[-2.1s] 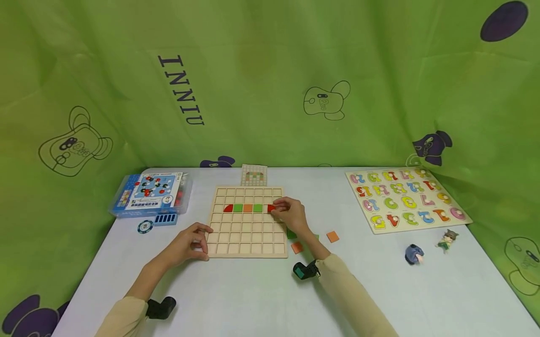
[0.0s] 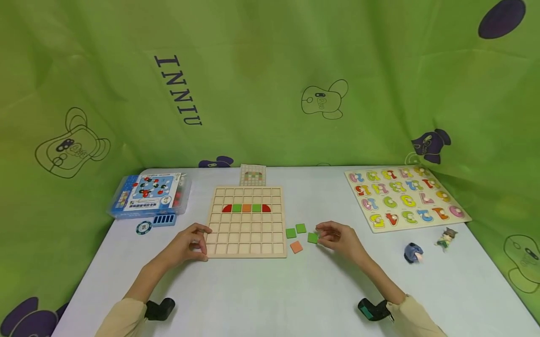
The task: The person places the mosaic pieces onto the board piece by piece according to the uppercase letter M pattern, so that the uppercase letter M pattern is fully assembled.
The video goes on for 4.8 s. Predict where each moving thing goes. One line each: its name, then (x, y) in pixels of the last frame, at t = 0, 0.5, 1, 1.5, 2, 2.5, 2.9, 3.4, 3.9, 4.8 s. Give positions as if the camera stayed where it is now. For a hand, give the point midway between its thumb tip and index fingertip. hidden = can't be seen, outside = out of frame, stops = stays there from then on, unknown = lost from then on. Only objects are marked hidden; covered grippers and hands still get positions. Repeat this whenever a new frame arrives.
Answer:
green square tile: (313, 238) (313, 239) (310, 238) (304, 234) (289, 228) (272, 222) (256, 221) (240, 218) (230, 218) (226, 217)
right hand: (318, 237) (317, 241) (315, 239) (309, 235) (294, 228) (276, 222) (259, 220) (243, 217) (232, 217) (228, 216)

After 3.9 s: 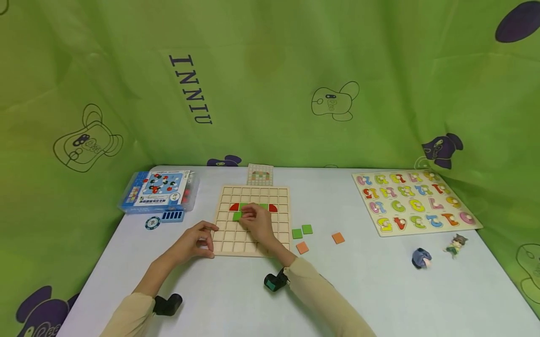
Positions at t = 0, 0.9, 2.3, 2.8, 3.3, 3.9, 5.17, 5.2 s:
orange square tile: (338, 238) (338, 238) (338, 238) (338, 238) (337, 238) (337, 230) (284, 223) (282, 223)
right hand: (239, 216) (235, 214) (324, 228) (346, 236) (342, 238) (343, 231) (286, 224) (284, 224)

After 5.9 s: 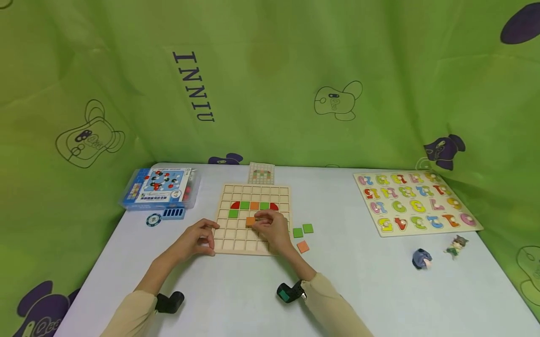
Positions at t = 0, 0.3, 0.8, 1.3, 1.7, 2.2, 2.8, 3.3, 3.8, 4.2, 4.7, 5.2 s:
orange square tile: (251, 221) (241, 223) (236, 224) (232, 224) stops
green square tile: (308, 227) (308, 227) (308, 227) (308, 227) (308, 227) (308, 227) (308, 227) (308, 227) (307, 227) (307, 226) (310, 220) (298, 217)
right hand: (253, 223) (244, 224) (237, 224) (235, 224) (237, 223) (257, 219) (295, 219) (314, 228) (312, 228) (311, 227) (314, 221) (303, 218)

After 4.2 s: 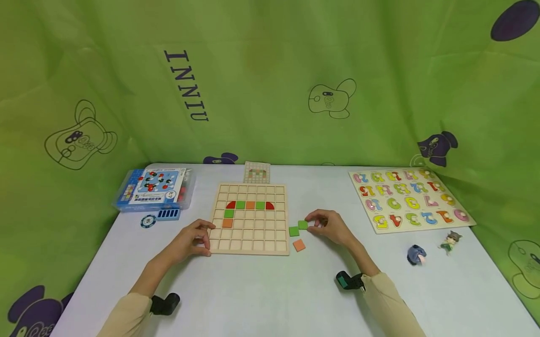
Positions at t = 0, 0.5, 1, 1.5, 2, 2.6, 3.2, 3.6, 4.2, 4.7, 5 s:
green square tile: (303, 225) (306, 218) (294, 216) (281, 213) (266, 213) (254, 214) (249, 213) stops
right hand: (307, 226) (310, 220) (299, 217) (285, 215) (269, 213) (257, 214) (253, 213) (264, 212) (299, 223) (298, 232) (298, 232)

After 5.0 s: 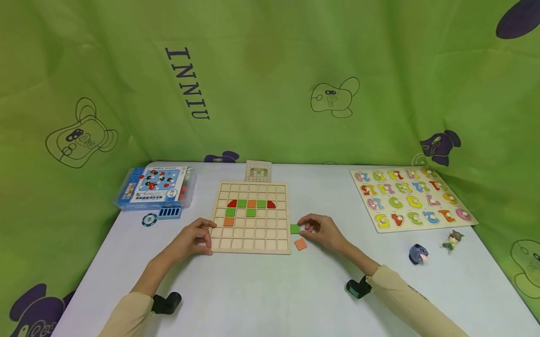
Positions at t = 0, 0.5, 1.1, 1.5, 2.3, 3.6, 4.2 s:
green square tile: (294, 228) (299, 223) (295, 217) (288, 215) (275, 213) stops
right hand: (299, 231) (304, 225) (300, 219) (293, 216) (280, 214) (299, 227) (303, 245)

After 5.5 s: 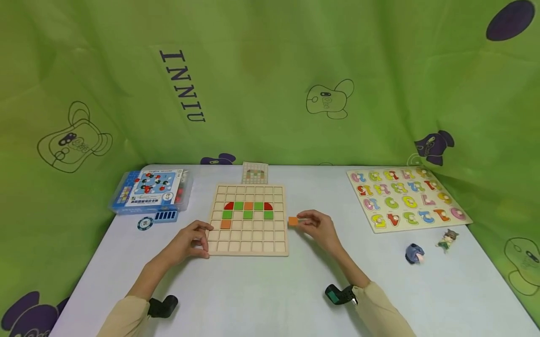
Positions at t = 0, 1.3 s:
orange square tile: (293, 221) (274, 225)
right hand: (298, 223) (278, 225)

